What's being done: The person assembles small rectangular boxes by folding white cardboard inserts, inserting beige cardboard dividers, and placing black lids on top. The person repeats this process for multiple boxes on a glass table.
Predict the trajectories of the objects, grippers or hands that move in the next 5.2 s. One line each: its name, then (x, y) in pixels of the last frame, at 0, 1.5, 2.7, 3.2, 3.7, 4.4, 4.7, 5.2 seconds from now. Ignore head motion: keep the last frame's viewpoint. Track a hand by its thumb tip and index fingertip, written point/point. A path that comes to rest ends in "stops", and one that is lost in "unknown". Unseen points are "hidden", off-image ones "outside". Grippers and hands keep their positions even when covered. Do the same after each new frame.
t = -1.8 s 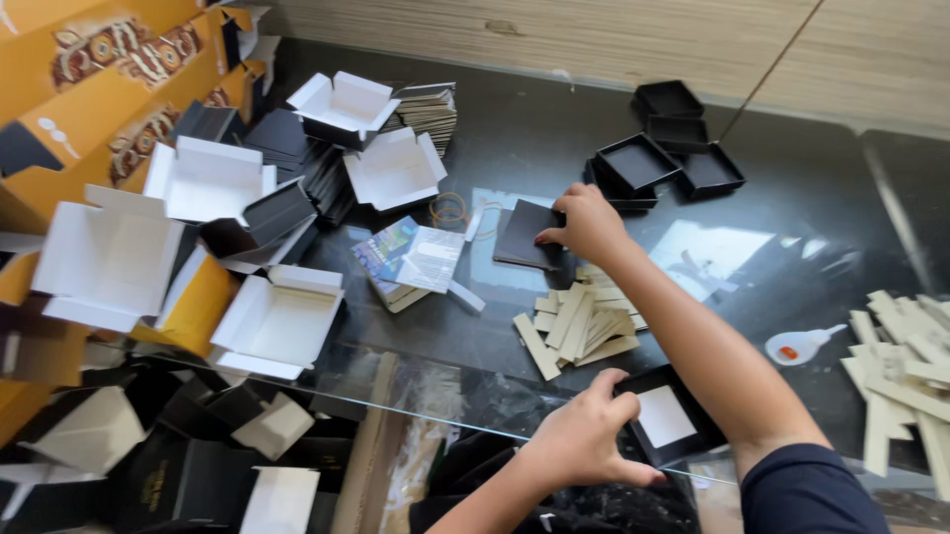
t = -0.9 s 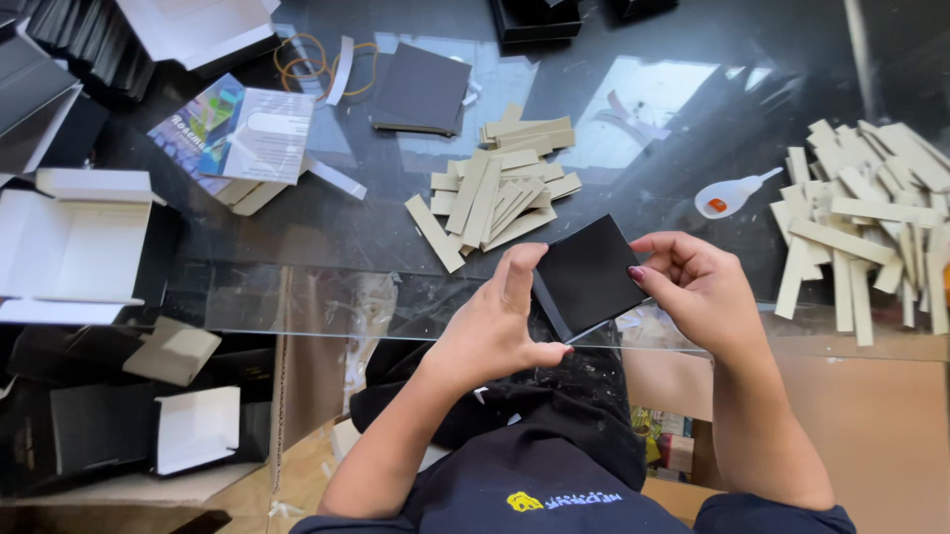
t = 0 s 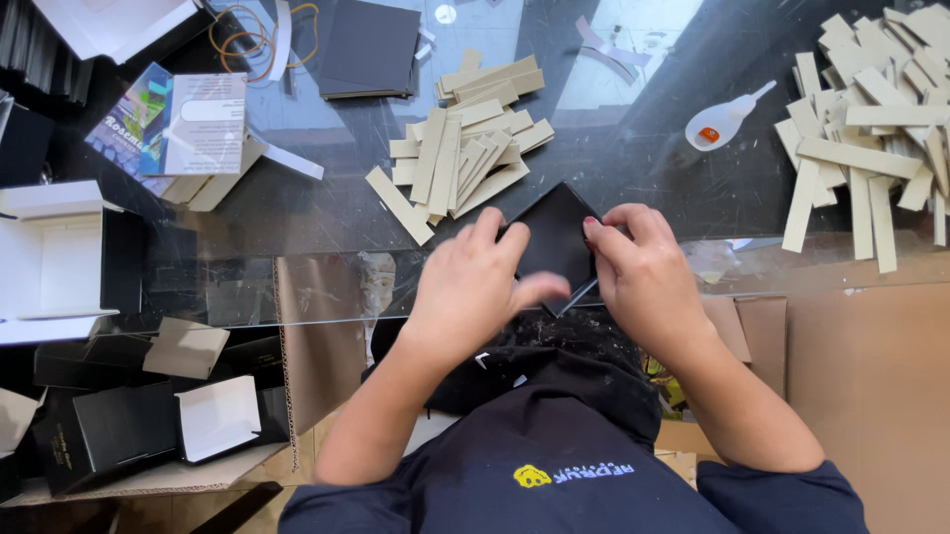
black box tray: (555, 249) (559, 240) (568, 245) (572, 237) (579, 239) (591, 232) (578, 222) (534, 96)
black square card: (555, 249) (559, 239) (568, 244) (577, 230) (583, 237) (594, 230) (581, 224) (529, 106)
left hand: (561, 290)/(515, 246) (527, 226)/(546, 186) (534, 241)/(550, 205) (541, 240)/(538, 200) (558, 242)/(569, 191) (559, 256)/(551, 186) (555, 251)/(536, 184) (447, 258)/(427, 191)
right hand: (594, 234)/(588, 230) (566, 227)/(572, 196) (566, 244)/(560, 205) (575, 249)/(602, 208) (576, 236)/(584, 196) (575, 307)/(621, 245) (575, 264)/(610, 223) (581, 89)/(574, 17)

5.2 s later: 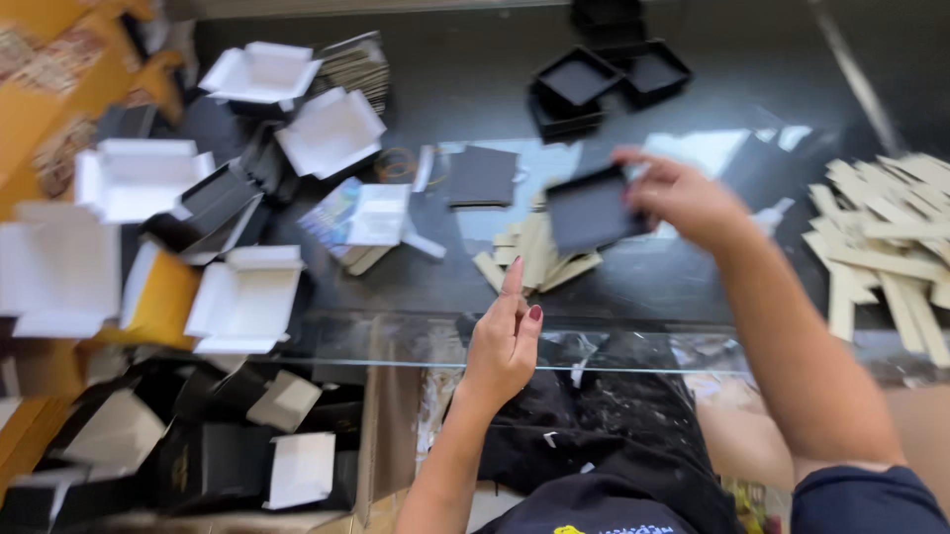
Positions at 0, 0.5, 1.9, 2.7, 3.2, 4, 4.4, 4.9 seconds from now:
black box tray: (594, 209) (569, 77) stops
black square card: (594, 212) (549, 72) hidden hidden hidden hidden hidden hidden
black folding box with white interior: (205, 212) (205, 212) (205, 212) (617, 299) (615, 295) (615, 293) (613, 301) (626, 294)
square cardboard insert: hidden hidden hidden hidden (374, 228) (309, 187) (421, 253) (526, 249)
printed text card: (378, 214) (378, 214) (378, 214) (369, 206) (369, 203) (374, 204) (434, 248) (434, 248)
left hand: (533, 313)/(521, 263) (238, 204)/(207, 164) (468, 303)/(481, 275) (376, 235)/(362, 221) (368, 233)/(359, 223) (278, 226)/(289, 205) (392, 281)/(396, 248) (484, 266)/(486, 249)
right hand: (632, 202)/(625, 157) (566, 164)/(563, 147) (643, 265)/(643, 218) (662, 240)/(655, 234) (659, 241)/(654, 241) (662, 237)/(659, 238) (661, 239)/(659, 240) (642, 285)/(633, 266)

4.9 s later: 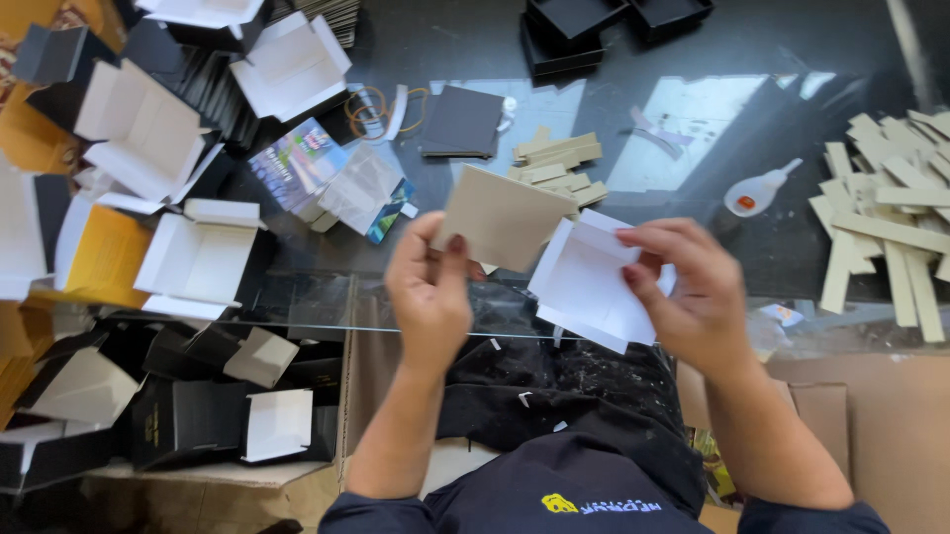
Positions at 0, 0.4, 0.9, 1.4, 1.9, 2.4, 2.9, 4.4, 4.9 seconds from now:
square cardboard insert: (502, 218) (586, 278) (634, 268) (706, 299) (651, 356) (646, 342) (614, 283) (600, 291) (592, 280)
beige cardboard strip: hidden hidden hidden hidden hidden hidden hidden (754, 291) (595, 306)
left hand: (455, 236)/(459, 217) (550, 279)/(529, 217) (563, 283)/(580, 280) (549, 270)/(547, 250) (653, 410)/(641, 290) (637, 390)/(617, 268) (561, 292)/(542, 244) (566, 347)/(582, 296) (566, 340)/(583, 294)
right hand: (628, 262)/(619, 240) (618, 276)/(623, 291) (669, 279)/(665, 280) (728, 287)/(719, 261) (673, 327)/(653, 304) (670, 319)/(658, 292) (661, 280)/(657, 256) (804, 314)/(785, 303) (631, 309)/(631, 316)

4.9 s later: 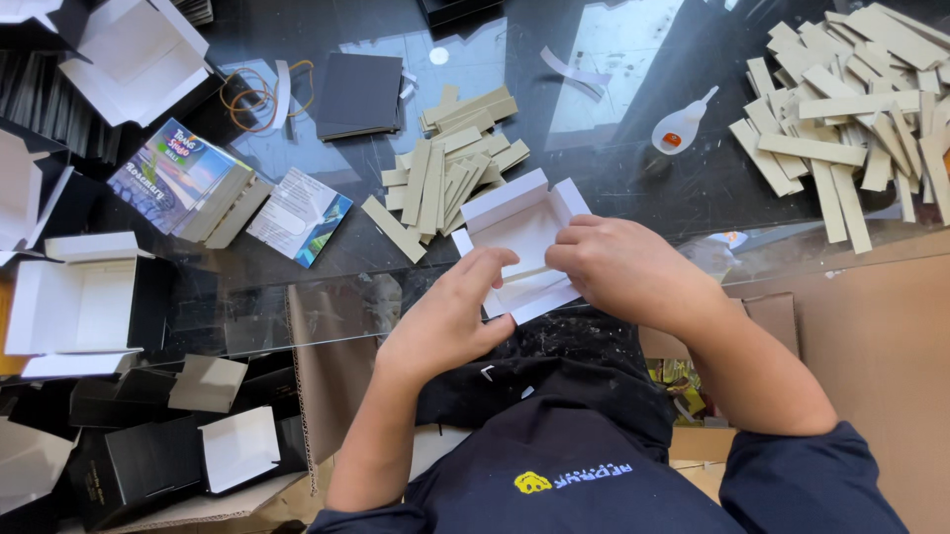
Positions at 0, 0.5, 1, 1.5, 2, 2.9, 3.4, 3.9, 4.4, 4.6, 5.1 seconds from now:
black folding box with white interior: (525, 246) (524, 244) (527, 232) (529, 239) (514, 238) (506, 264) (509, 266) (496, 266) stops
square cardboard insert: (522, 248) (525, 252) (519, 246) (521, 247) (508, 248) (509, 268) (511, 264) (500, 259) stops
beige cardboard strip: hidden hidden hidden (812, 127) (509, 210) (518, 214) (534, 229) (525, 227) (534, 226) (532, 225) (537, 231)
beige cardboard strip: hidden hidden hidden hidden hidden hidden (413, 177) (519, 278) (522, 295) stops
left hand: (504, 317)/(515, 265) (505, 321)/(511, 306) (500, 308)/(510, 297) (507, 303)/(505, 299) (522, 304)/(506, 292) (520, 335)/(486, 305) (527, 336)/(488, 305) (502, 339)/(481, 259) (496, 338)/(496, 305) stops
right hand: (569, 270)/(569, 277) (558, 328)/(572, 298) (580, 300)/(570, 252) (843, 145)/(838, 140) (546, 226)/(539, 223) (530, 235)/(524, 179) (439, 167)/(431, 162) (557, 263)/(550, 270) (556, 280)/(548, 284) (552, 278)/(546, 287) (573, 310)/(551, 286)

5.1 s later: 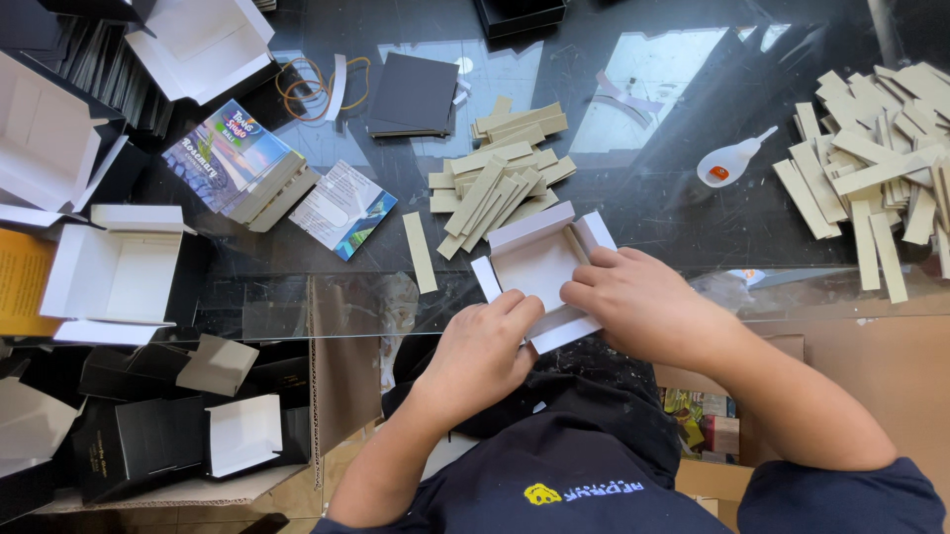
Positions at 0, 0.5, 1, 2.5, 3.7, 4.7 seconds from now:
black folding box with white interior: (545, 276) (552, 232) (586, 265) (576, 249) (547, 279) (542, 278)
square cardboard insert: (539, 270) (540, 224) hidden (567, 257) (547, 280) (540, 272)
beige cardboard strip: (577, 249) (588, 205) hidden (611, 267) hidden hidden
beige cardboard strip: (420, 252) (420, 252) (420, 252) (425, 245) (667, 216) (552, 288)
left hand: (523, 349)/(531, 324) (538, 291)/(453, 199) (528, 293)/(526, 242) (427, 275)/(413, 257) (538, 351)/(524, 316) (519, 351)/(517, 271)
right hand: (603, 331)/(584, 304) (581, 268)/(568, 265) (547, 305)/(581, 294) (646, 282)/(615, 251) (668, 250)/(636, 250) (583, 283)/(571, 291)

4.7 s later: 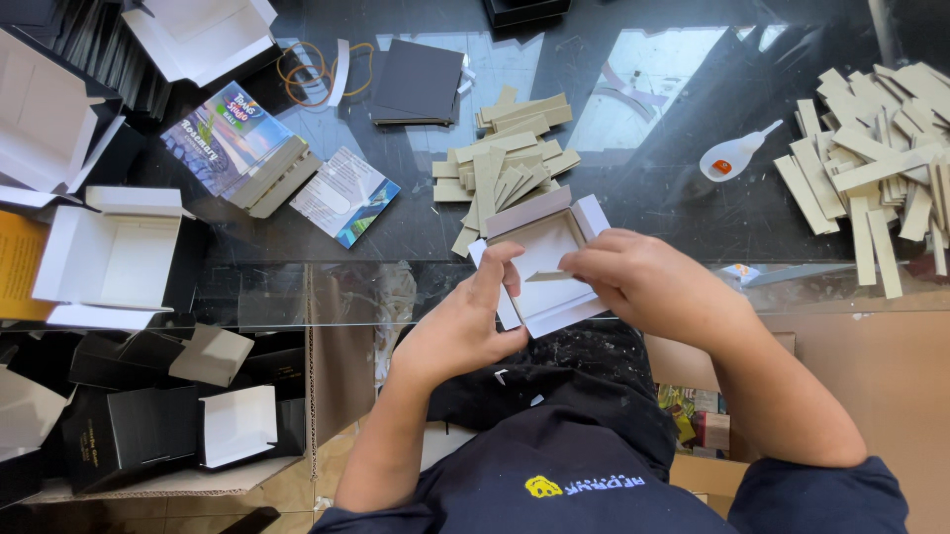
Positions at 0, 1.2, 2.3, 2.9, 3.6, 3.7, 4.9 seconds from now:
black folding box with white interior: (545, 264) (543, 260) (582, 236) (583, 232) (584, 237) (586, 236) (579, 227)
left hand: (521, 337)/(520, 257) (525, 330)/(540, 298) (514, 281)/(520, 215) (525, 271)/(525, 213) (526, 266)/(526, 234) (530, 265)/(526, 233) (556, 255)/(534, 221)
right hand: (586, 270)/(574, 278) (588, 305)/(578, 298) (551, 256)/(530, 254) (554, 281)/(542, 274) (579, 291)/(602, 299) (575, 282)/(593, 294) (603, 259)/(624, 159)

